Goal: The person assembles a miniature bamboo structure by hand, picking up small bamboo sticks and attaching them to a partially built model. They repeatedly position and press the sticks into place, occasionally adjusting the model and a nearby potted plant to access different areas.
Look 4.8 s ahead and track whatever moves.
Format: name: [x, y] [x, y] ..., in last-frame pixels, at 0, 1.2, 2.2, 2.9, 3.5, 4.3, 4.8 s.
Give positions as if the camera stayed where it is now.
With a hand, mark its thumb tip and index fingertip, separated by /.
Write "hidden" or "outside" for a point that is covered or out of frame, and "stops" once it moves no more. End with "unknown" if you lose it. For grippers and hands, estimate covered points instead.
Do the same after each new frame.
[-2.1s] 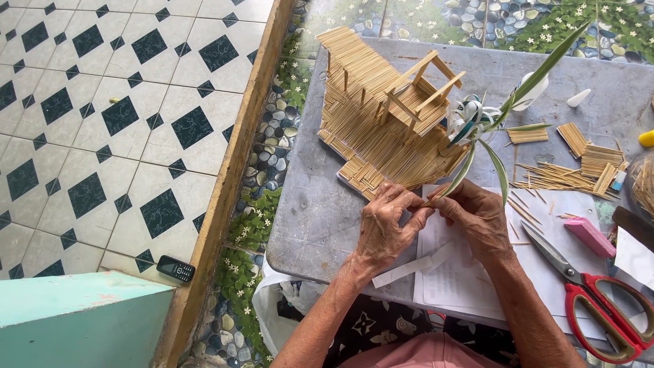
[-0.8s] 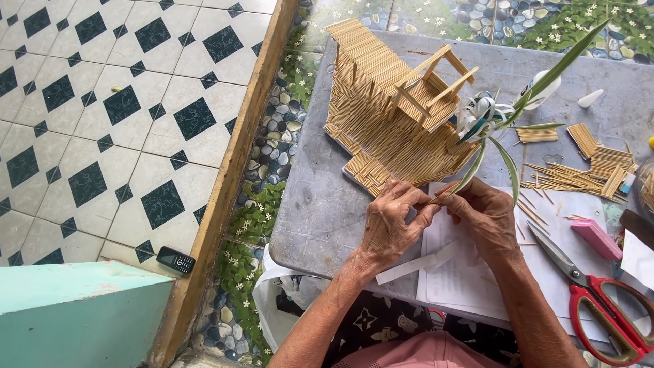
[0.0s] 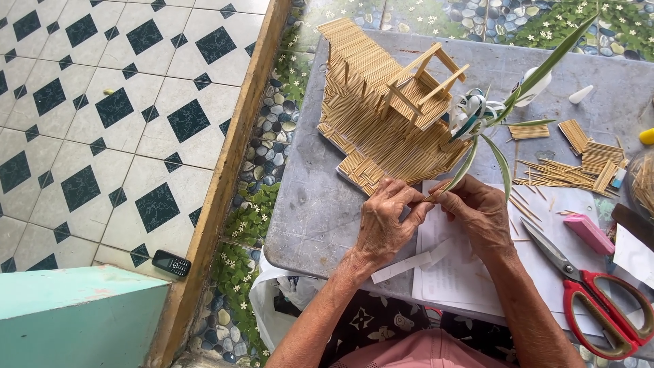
small strip of joined bamboo sticks: [438, 190] [438, 217] [440, 203] [428, 194] [428, 191] stops
left hand: [433, 200]/[423, 203] [418, 192]/[418, 195] [434, 209]/[431, 206] [427, 200]/[415, 202] [422, 197]/[413, 201] stops
right hand: [435, 192]/[434, 191] [434, 209]/[443, 216] [426, 207]/[430, 201] [439, 140]/[463, 134] [441, 132]/[465, 132] [444, 123]/[470, 134] [445, 121]/[472, 138]

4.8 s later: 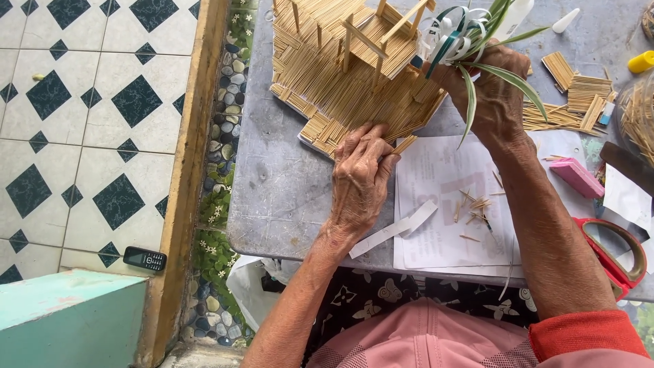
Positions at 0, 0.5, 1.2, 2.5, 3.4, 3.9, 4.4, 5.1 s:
plant in bamboo pot with ribbon bow: [456, 41] [452, 39] [454, 36] [456, 35] [450, 50] [444, 56] [441, 62] [438, 67]
right hand: [420, 62]/[453, 80] [428, 57]/[453, 75] [436, 53]/[454, 72] [431, 52]/[452, 74] [421, 77]/[444, 71] [423, 78]/[442, 77] [421, 76]/[443, 68] [417, 74]/[438, 77]

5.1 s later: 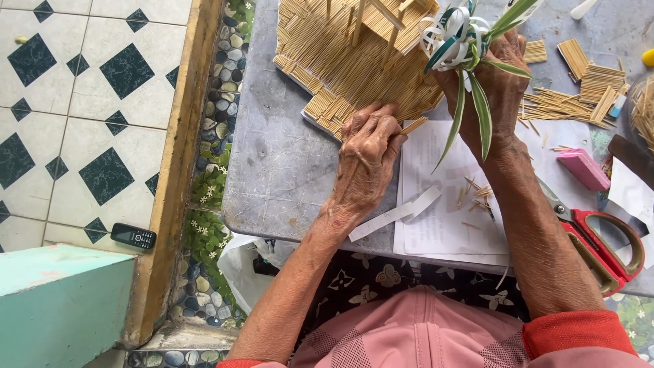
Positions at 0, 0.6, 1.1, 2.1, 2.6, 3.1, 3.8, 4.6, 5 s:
plant in bamboo pot with ribbon bow: [457, 42] [458, 49] [474, 29] [468, 21] [468, 21] [464, 33] [465, 32] [457, 40] [451, 42]
left hand: [401, 136]/[396, 139] [402, 137]/[397, 140] [401, 138]/[397, 139] [401, 136]/[395, 141] [401, 136]/[397, 141] [410, 137]/[399, 142] [412, 135]/[406, 138] [421, 135]/[408, 142] [422, 134]/[408, 141]
right hand: [432, 50]/[454, 54] [435, 55]/[460, 61] [449, 45]/[476, 48] [456, 39]/[465, 45] [455, 41]/[465, 51] [454, 64]/[468, 45] [449, 66]/[482, 39] [452, 71]/[463, 29] [447, 74]/[459, 48]

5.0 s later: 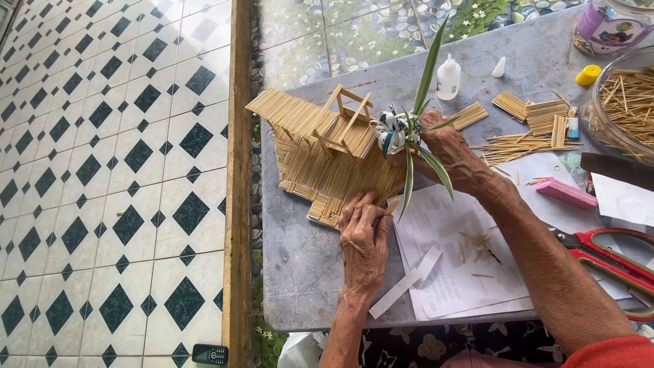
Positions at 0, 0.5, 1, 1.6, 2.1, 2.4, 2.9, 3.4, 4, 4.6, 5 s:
small strip of joined bamboo sticks: [390, 208] [391, 207] [391, 207] [390, 207] [390, 208] [388, 209] [388, 210] [386, 208] [386, 207] [378, 214] [381, 214]
plant in bamboo pot with ribbon bow: [399, 134] [399, 132] [400, 133] [400, 133] [399, 134] [399, 143] [398, 143] [398, 144] [394, 149] [392, 150] [436, 113]
right hand: [406, 156]/[407, 136] [404, 156]/[407, 138] [411, 152]/[413, 138] [393, 154]/[408, 131] [407, 148]/[418, 134] [407, 151]/[413, 141] [397, 153]/[404, 149] [396, 152]/[407, 148] [388, 150]/[397, 149] [393, 151]/[407, 158] [428, 123]/[457, 112]

